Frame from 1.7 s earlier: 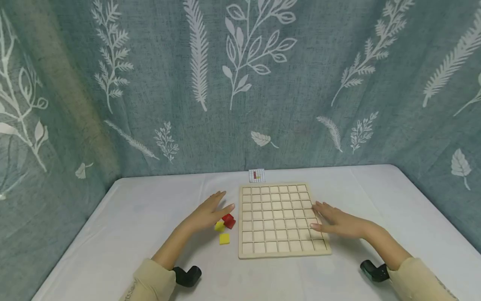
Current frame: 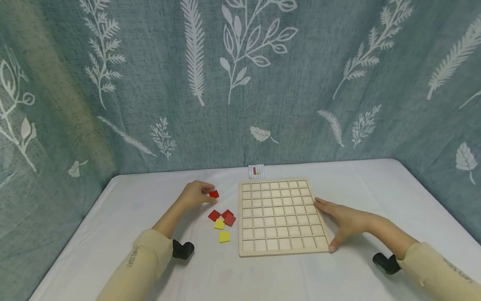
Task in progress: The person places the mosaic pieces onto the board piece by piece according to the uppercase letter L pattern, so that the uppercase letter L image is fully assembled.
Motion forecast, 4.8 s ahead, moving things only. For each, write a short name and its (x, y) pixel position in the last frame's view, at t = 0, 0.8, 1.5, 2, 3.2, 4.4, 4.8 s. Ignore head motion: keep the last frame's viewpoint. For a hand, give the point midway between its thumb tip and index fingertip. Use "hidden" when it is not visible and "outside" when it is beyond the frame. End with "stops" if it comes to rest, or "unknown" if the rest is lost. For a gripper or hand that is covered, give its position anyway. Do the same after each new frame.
red square mosaic tile: (214, 194) (214, 193) (214, 190) (213, 191) (253, 193) (265, 193) (265, 193)
left hand: (207, 192) (209, 192) (207, 190) (207, 191) (247, 193) (258, 194) (258, 194)

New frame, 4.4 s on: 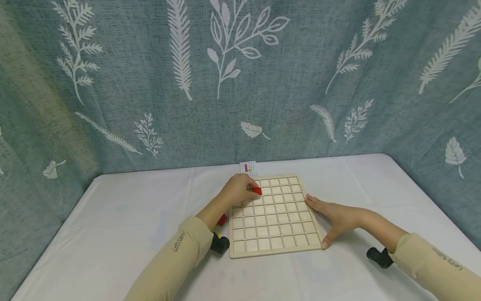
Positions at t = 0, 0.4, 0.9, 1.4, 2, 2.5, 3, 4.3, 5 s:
left hand: (250, 192) (250, 192) (250, 185) (249, 187) (222, 195) (205, 205) (198, 210) stops

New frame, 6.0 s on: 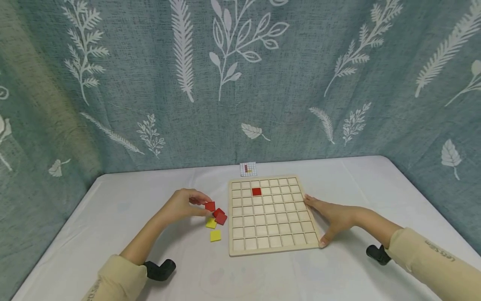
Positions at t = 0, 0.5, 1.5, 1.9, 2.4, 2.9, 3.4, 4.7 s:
red square mosaic tile: (210, 207) (220, 203) (243, 197) (250, 197) (254, 199) stops
left hand: (203, 206) (213, 203) (236, 196) (243, 197) (248, 198) stops

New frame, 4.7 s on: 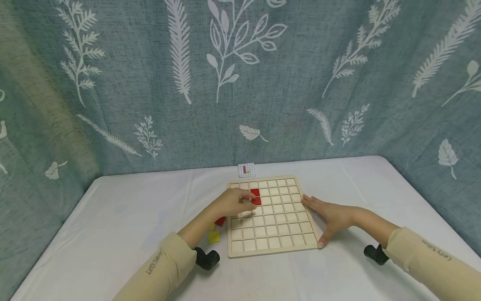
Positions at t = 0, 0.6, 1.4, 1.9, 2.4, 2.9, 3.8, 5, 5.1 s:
red square mosaic tile: (220, 222) (220, 222) (220, 218) (220, 219) (218, 217) (217, 218) (216, 218) (230, 211) (232, 210)
left hand: (247, 202) (233, 204) (214, 215) (214, 218) (212, 218) (210, 218) (210, 216) (223, 211) (225, 210)

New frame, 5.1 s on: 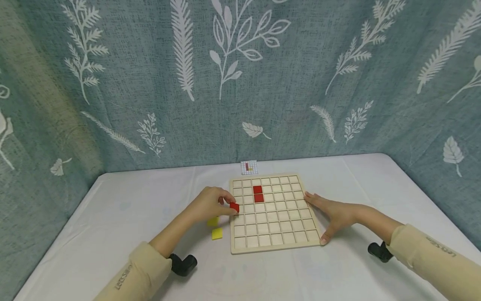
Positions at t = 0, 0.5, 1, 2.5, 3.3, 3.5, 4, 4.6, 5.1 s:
red square mosaic tile: (234, 207) (245, 203) (256, 205) (260, 206) stops
left hand: (228, 207) (239, 202) (249, 205) (254, 207) (256, 199) (252, 199) (228, 204) (211, 203) (206, 201)

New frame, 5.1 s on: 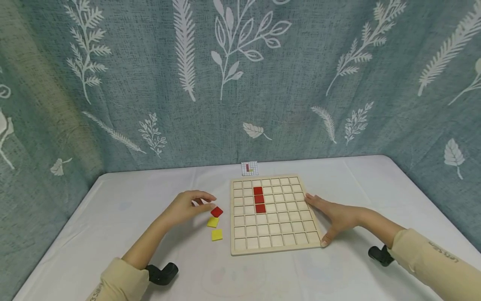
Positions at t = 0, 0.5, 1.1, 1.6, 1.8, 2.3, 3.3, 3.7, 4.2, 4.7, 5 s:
red square mosaic tile: (216, 212) (216, 212) (216, 212) (216, 211) (217, 211) (213, 211) (210, 211) (210, 209) (218, 207) (234, 206) (244, 208)
left hand: (206, 202) (203, 201) (204, 203) (208, 208) (208, 210) (206, 211) (203, 211) (204, 209) (212, 207) (228, 206) (237, 208)

